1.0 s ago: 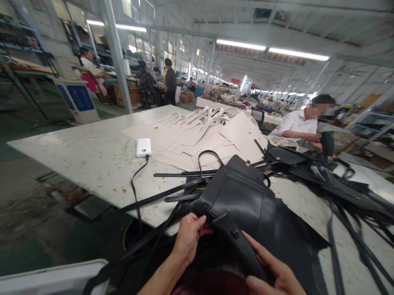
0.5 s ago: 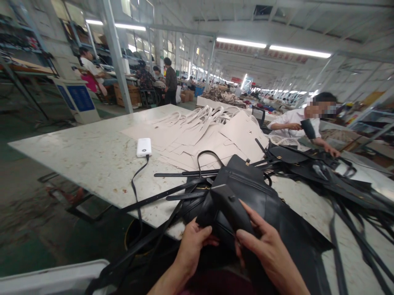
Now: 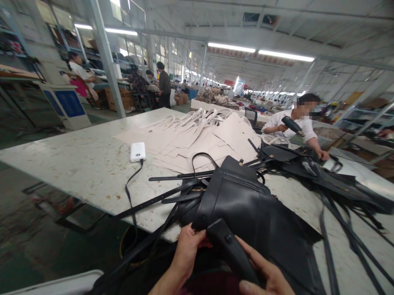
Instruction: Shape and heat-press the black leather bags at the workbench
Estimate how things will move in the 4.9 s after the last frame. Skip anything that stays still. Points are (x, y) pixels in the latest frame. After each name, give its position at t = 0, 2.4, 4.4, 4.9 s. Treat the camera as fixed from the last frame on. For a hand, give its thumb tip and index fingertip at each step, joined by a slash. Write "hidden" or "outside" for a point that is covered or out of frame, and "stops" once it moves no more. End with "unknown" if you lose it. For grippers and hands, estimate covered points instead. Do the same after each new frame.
black handheld heat gun: (233, 250) (301, 244) hidden hidden
black leather bag with gold buckles: (235, 211) (238, 216) (218, 190) (221, 193)
left hand: (211, 228)/(211, 226) (268, 242)/(269, 218) (256, 194)/(259, 189) (226, 178)/(231, 170)
right hand: (243, 282)/(230, 238) (305, 249)/(302, 231) unknown

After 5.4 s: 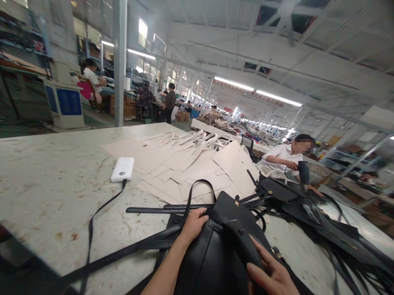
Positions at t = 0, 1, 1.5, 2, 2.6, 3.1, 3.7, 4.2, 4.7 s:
black handheld heat gun: (244, 243) hidden hidden (234, 245) (246, 232) (235, 246) (225, 214) (241, 254) (221, 223)
black leather bag with gold buckles: (212, 262) (204, 262) (213, 265) (211, 261) (218, 257) (215, 254) (215, 249) (214, 258) (206, 244)
left hand: (209, 218)/(215, 214) (209, 223)/(212, 205) (213, 217)/(212, 202) (215, 221)/(218, 205) (218, 218)/(218, 210) (217, 218)/(220, 215) (219, 219)/(222, 211) (215, 213)/(222, 214) (204, 208)/(218, 215)

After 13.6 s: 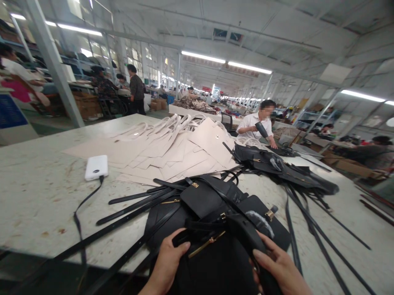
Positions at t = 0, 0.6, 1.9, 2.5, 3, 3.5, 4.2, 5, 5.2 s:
black handheld heat gun: (251, 239) (262, 223) outside outside outside (298, 286) outside outside (299, 291)
black leather bag with gold buckles: (212, 262) (219, 258) (221, 275) (218, 267) (219, 271) (226, 272) (224, 272) (221, 270) (221, 268)
left hand: (192, 242)/(191, 230) (192, 241)/(190, 229) (184, 232)/(186, 224) (260, 260)/(267, 266) (262, 252)/(263, 258) (247, 237)/(260, 241) (243, 235)/(258, 240) (249, 241)/(266, 242) (245, 233)/(262, 228)
right hand: (253, 247)/(251, 231) (257, 215)/(255, 206) outside/(282, 278) outside outside (301, 291)/(297, 268) outside/(288, 277) outside/(297, 280) outside/(285, 265)

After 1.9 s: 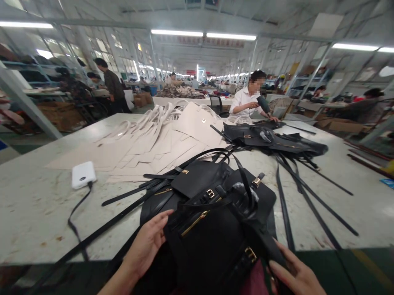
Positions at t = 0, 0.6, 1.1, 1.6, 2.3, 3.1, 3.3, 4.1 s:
black handheld heat gun: (269, 250) (289, 270) (279, 265) (277, 241) (280, 253) (287, 251) (278, 244) (263, 236)
black leather bag with gold buckles: (209, 246) (209, 240) (212, 243) (216, 243) (215, 243) (212, 241) (212, 240) (213, 232)
left hand: (170, 218)/(175, 210) (247, 226)/(253, 230) (250, 219)/(251, 224) (234, 210)/(245, 210) (231, 209)/(244, 210) (237, 213)/(252, 210) (233, 207)/(248, 199) (216, 188)/(217, 180)
right hand: (269, 254)/(268, 236) (293, 289)/(295, 265) (287, 290)/(282, 258) (279, 244)/(278, 226) (279, 259)/(270, 235) (289, 260)/(280, 235) (278, 255)/(267, 226) (254, 234)/(248, 211)

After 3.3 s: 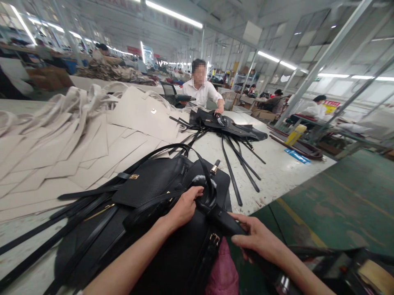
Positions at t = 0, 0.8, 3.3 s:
black handheld heat gun: (233, 228) (221, 225) hidden
black leather bag with gold buckles: (172, 252) (172, 244) (177, 210)
left hand: (193, 205)/(206, 192) (171, 192)/(173, 182) (211, 217)/(212, 219)
right hand: (233, 239)/(224, 213) (213, 228)/(207, 205) unknown

